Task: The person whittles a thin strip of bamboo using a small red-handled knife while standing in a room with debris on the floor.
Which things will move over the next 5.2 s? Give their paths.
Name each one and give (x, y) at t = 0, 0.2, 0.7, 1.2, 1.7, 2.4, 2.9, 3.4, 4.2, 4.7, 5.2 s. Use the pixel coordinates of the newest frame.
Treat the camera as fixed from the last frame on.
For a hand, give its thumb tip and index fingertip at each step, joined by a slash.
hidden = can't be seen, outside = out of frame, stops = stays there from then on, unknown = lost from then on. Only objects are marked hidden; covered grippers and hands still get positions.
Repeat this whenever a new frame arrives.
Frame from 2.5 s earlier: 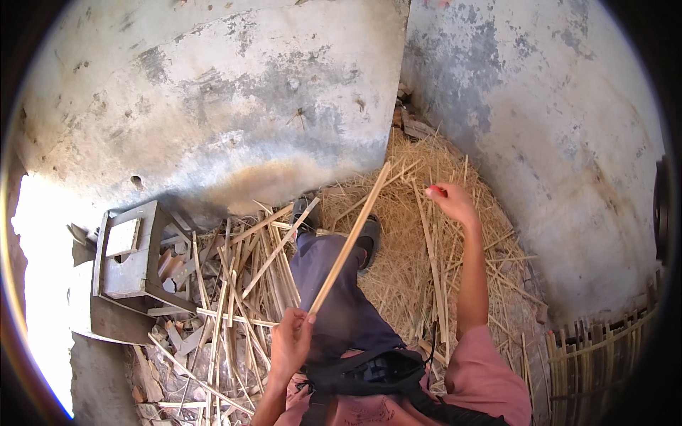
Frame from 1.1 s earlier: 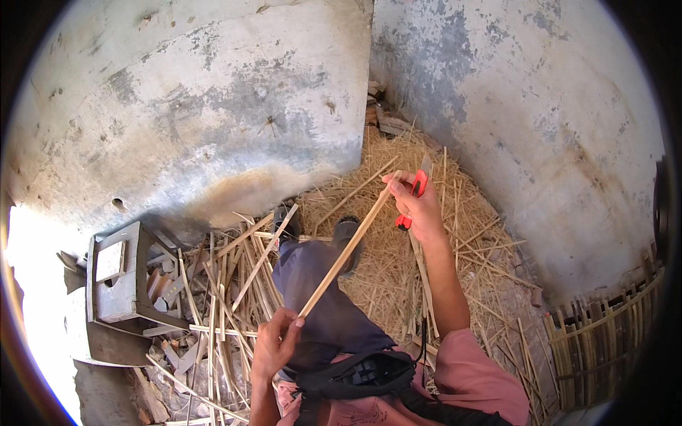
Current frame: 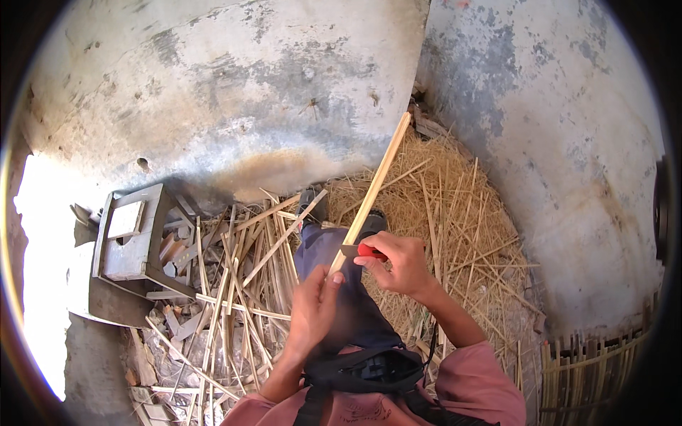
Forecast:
thin bamboo strip: (365, 208) (365, 210) (344, 271) (335, 272) (339, 254) (364, 291) (341, 263) (345, 269) (340, 271) (341, 274) (337, 278)
small red-handled knife: (369, 252) (370, 252) (396, 229) (420, 206) (397, 226) (383, 238) (373, 246) (390, 226) (382, 243) (387, 237) (393, 223)
left hand: (337, 274)/(339, 281) (336, 276)/(339, 287) (319, 318)/(320, 324) (331, 298)/(318, 284) (334, 268)/(338, 269) (344, 297)/(348, 302) (332, 279)/(339, 286) (338, 285)/(343, 294) (330, 287)/(337, 298) (329, 290)/(339, 302) (325, 300)/(333, 313)
right hand: (355, 260)/(365, 248) (356, 261)/(366, 249) (444, 160)/(437, 167) (389, 203)/(387, 205) (382, 231)/(387, 220) (427, 181)/(428, 180) (366, 253)/(372, 240) (389, 221)/(395, 215) (369, 251)/(377, 238) (374, 242)/(383, 230) (404, 209)/(409, 206)

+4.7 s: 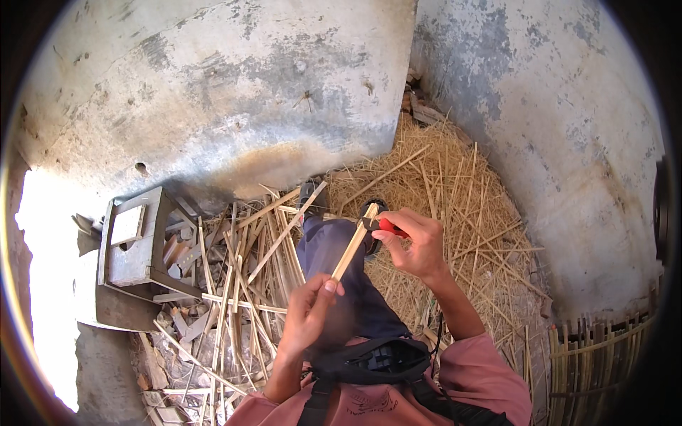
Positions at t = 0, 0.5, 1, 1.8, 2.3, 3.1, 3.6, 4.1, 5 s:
thin bamboo strip: (342, 265) (338, 270) (334, 266) (349, 266) (313, 277) (301, 240) (253, 203) (392, 147) (401, 178)
small red-handled knife: (387, 226) (393, 211) (412, 208) (383, 242) (467, 190) (437, 211) (398, 245) (431, 218) (399, 230)
left hand: (331, 282)/(341, 294) (328, 292)/(337, 305) (322, 281)/(330, 295) (340, 284)/(340, 287) (317, 285)/(314, 289) (333, 284)/(324, 276) (310, 230)/(298, 206) (335, 251)/(341, 238) (338, 257)/(341, 253)
right hand: (374, 231)/(383, 219) (404, 197)/(408, 193) (404, 213)/(399, 211) (370, 249)/(379, 235) (466, 169)/(452, 174) (418, 200)/(410, 199) (373, 250)/(373, 242) (405, 214)/(399, 193) (388, 237)/(395, 219)

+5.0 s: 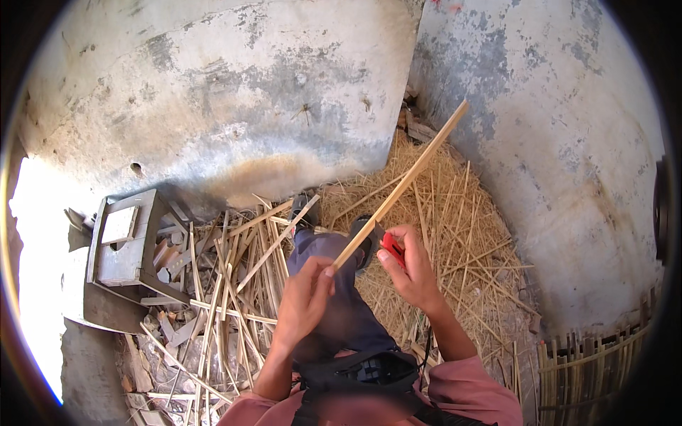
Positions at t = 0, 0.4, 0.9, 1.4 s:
thin bamboo strip: (394, 196) (388, 182) (408, 189) (401, 171)
small red-handled knife: (391, 246) (380, 254) (411, 227) (374, 261)
left hand: (330, 270)/(333, 266) (340, 271)/(333, 257) (342, 271)/(346, 274) (342, 266)/(350, 270)
right hand: (379, 252)/(387, 235) (369, 261)/(373, 242) (391, 229)/(392, 214) (366, 266)/(372, 249)

